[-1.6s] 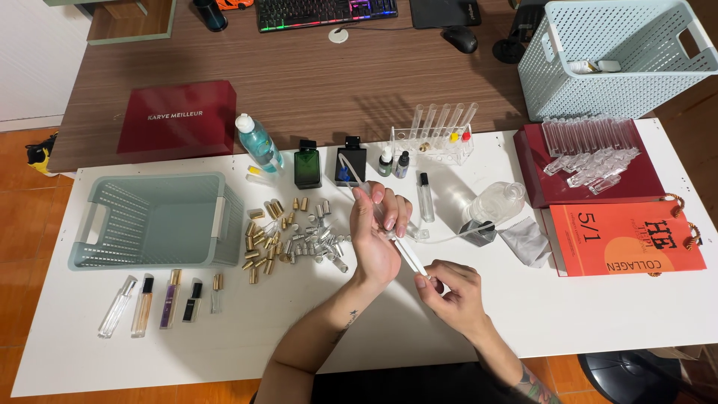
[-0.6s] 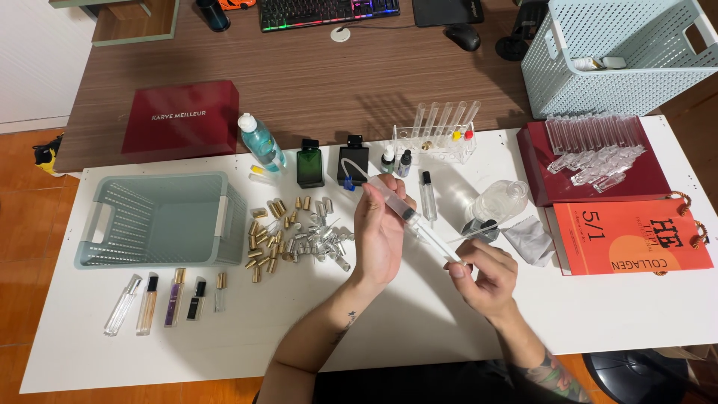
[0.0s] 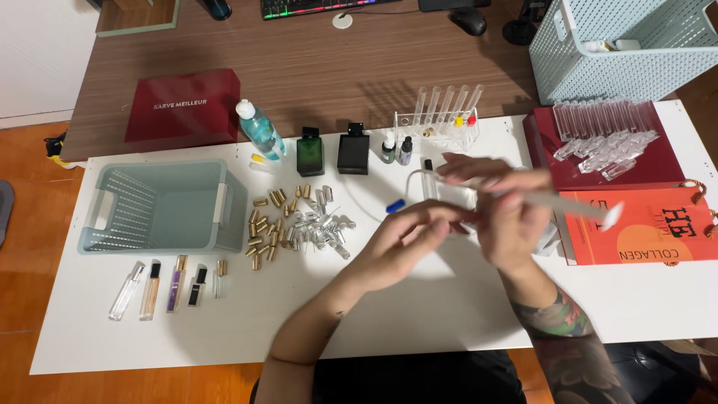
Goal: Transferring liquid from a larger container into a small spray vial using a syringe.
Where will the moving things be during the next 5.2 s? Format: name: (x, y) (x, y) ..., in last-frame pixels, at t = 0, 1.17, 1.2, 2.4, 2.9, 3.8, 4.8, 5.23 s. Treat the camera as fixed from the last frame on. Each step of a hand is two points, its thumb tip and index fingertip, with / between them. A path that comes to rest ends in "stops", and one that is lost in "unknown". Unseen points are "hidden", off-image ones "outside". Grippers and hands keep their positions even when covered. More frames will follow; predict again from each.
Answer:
clear plastic syringe: (534, 200) (551, 171) (549, 170) (528, 160) (516, 155) (507, 166) (431, 242) (429, 245)
clear tubing with blue clamp: (395, 206) (408, 269) (406, 268) (400, 264) (398, 261) (393, 265) (409, 231) (396, 222)
left hand: (429, 216)/(456, 213) (436, 212)/(429, 202) (434, 212)/(428, 202) (442, 209)/(439, 198) (436, 203)/(432, 195) (427, 202)/(434, 201) (366, 148)/(382, 147) (393, 221)/(405, 206)
right hand: (502, 202)/(487, 184) (673, 177)/(549, 200) (685, 174)/(549, 204) (635, 120)/(561, 188) (598, 113)/(546, 179) (568, 129)/(538, 185) (408, 262)/(403, 228) (409, 247)/(404, 237)

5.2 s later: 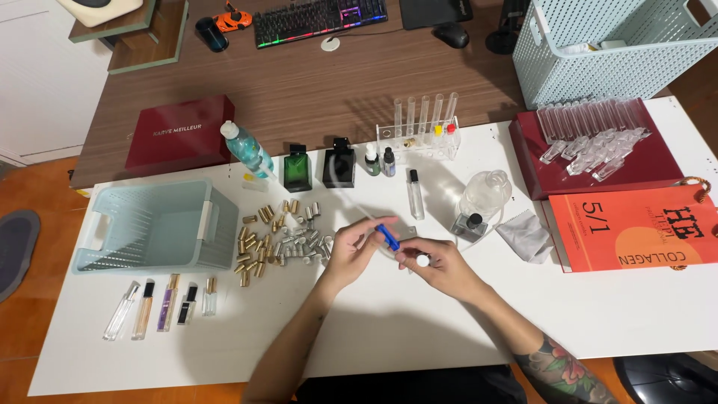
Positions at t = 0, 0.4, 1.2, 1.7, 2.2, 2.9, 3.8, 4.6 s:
clear plastic syringe: (421, 259) (418, 260) (425, 261) (420, 263) (418, 265) (421, 267) (434, 249) (579, 175)
clear tubing with blue clamp: (387, 237) (386, 243) (396, 255) (396, 263) (395, 263) (396, 260) (384, 247) (379, 232)
left hand: (383, 235)/(395, 221) (380, 239)/(388, 224) (386, 247)/(399, 241) (394, 259)/(402, 255) (392, 261)/(402, 256) (390, 257)/(398, 250) (379, 242)/(389, 239) (388, 232)/(387, 211)
right hand: (401, 261)/(397, 252) (396, 263)/(389, 242) (403, 268)/(400, 262) (399, 266)/(402, 266) (397, 270)/(401, 262) (401, 269)/(403, 262) (417, 261)/(413, 247) (580, 177)/(636, 153)

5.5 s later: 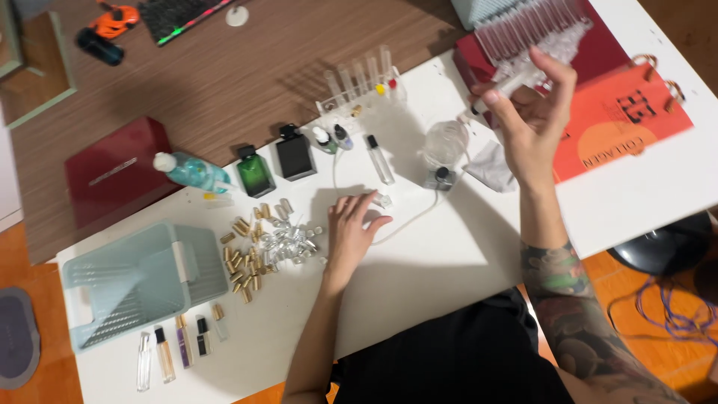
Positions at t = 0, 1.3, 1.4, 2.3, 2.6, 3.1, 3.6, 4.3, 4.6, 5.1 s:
clear plastic syringe: (505, 89) (488, 109) (466, 123) (449, 167) (426, 160) (396, 152) (504, 64) (518, 87) (513, 91) (502, 96)
small clear glass vial: (383, 201) (366, 202) (365, 211) (365, 218) (364, 214) (367, 213) (357, 204) (363, 205) (367, 206) (369, 207)
left hand: (391, 219)/(372, 191) (373, 220)/(360, 198) (371, 229)/(358, 207) (370, 242)/(359, 218) (371, 237)/(359, 214) (371, 237)/(360, 209) (363, 227)/(352, 201) (367, 223)/(357, 198) (371, 224)/(360, 199) (372, 227)/(361, 201)
right hand: (490, 93)/(531, 59) (479, 105)/(522, 84) (464, 117)/(505, 93) (443, 164)/(500, 131) (421, 152)/(461, 110) (389, 154)/(413, 104) (502, 57)/(534, 22) (517, 89)/(556, 52) (509, 95)/(546, 63) (509, 97)/(535, 73)

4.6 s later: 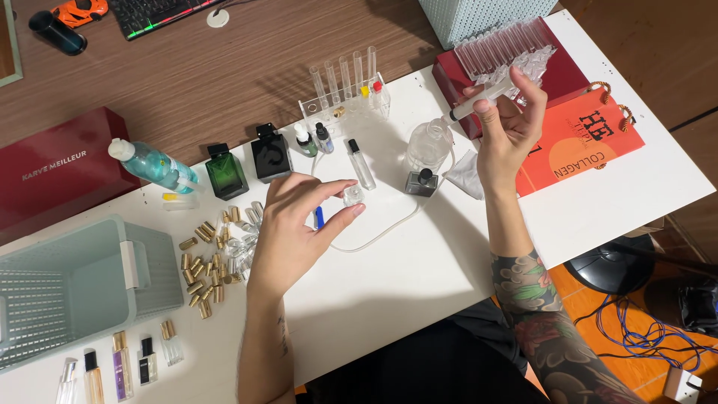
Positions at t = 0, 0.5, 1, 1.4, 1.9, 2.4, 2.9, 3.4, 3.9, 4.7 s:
clear plastic syringe: (482, 98) (471, 104) (429, 137) (436, 161) (396, 153) (381, 148) (369, 154) (364, 161) (362, 168) (342, 172)
small clear glass vial: (353, 195) (354, 197) (352, 202) (351, 205) (349, 202) (349, 200) (355, 202) (354, 202) (354, 204) (304, 187)
left hand: (359, 210)/(349, 185) (360, 213)/(349, 188) (361, 218)/(354, 191) (360, 222)/(350, 194) (358, 219)/(349, 193) (359, 216)/(346, 191) (362, 216)/(350, 193) (364, 219)/(351, 194) (363, 220)/(351, 195) (316, 203)/(304, 180)
right hand: (479, 101)/(509, 74) (479, 102)/(500, 82) (463, 127)/(439, 91) (526, 97)/(467, 167) (449, 77)/(427, 134) (416, 77)/(408, 116) (403, 87)/(397, 120) (401, 95)/(390, 120) (400, 100)/(385, 117) (393, 134)/(371, 105)

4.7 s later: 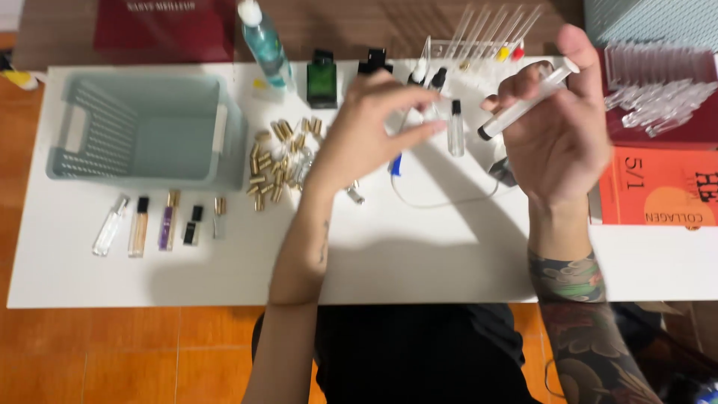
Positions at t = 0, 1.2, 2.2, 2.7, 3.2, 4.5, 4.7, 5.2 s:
clear plastic syringe: (524, 102) (423, 168) stops
small clear glass vial: (433, 111) (398, 84) (390, 76) (396, 78) (392, 83) (457, 138) (455, 132) (450, 132)
silver spray pump with dip tube: hidden hidden hidden hidden (434, 99) (490, 107) (480, 101) (465, 123)
left hand: (439, 132)/(436, 103) (405, 106)/(394, 69) (394, 96)/(383, 61) (403, 100)/(390, 64) (399, 104)/(390, 68) (458, 158)/(458, 125) (457, 153)/(453, 122) (453, 152)/(444, 121)
right hand: (571, 87)/(562, 46) (442, 123)/(433, 115) (406, 132)/(397, 122) (353, 156)/(343, 136) (415, 121)/(408, 98) (497, 122)/(505, 89) (487, 115)/(490, 84) (473, 137)/(471, 108)

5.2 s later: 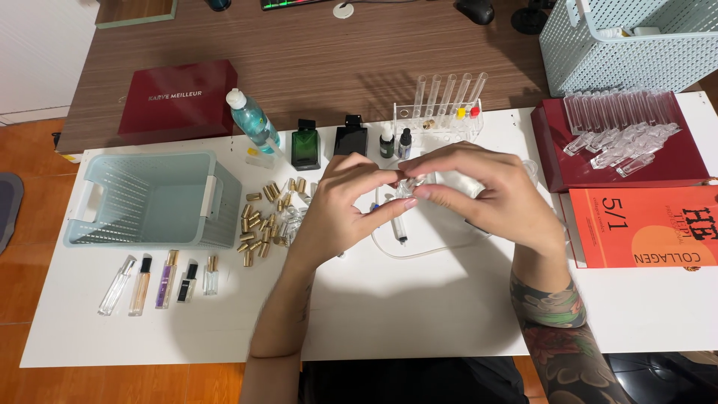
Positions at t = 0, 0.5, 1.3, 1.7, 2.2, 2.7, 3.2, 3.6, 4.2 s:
small clear glass vial: (405, 190) (402, 197) (403, 207) (402, 211) (402, 209) (404, 205) (427, 181) (428, 190) (461, 206)
silver spray pump with dip tube: (414, 182) (414, 191) (413, 203) (412, 208) (411, 204) (411, 198) (436, 163) (436, 172) (475, 193)
left hand: (410, 206)/(399, 180) (413, 213)/(403, 189) (412, 226)/(398, 202) (411, 233)/(392, 212) (407, 229)/(401, 204) (408, 225)/(401, 199) (358, 177)/(351, 181) (279, 170)/(286, 204) (291, 170)/(295, 205)
right hand: (423, 193)/(417, 170) (420, 208)/(411, 169) (421, 213)/(409, 189) (418, 221)/(405, 199) (413, 218)/(416, 190) (410, 208)/(407, 191) (433, 176)/(429, 162) (447, 179)/(422, 177) (472, 210)/(474, 194)

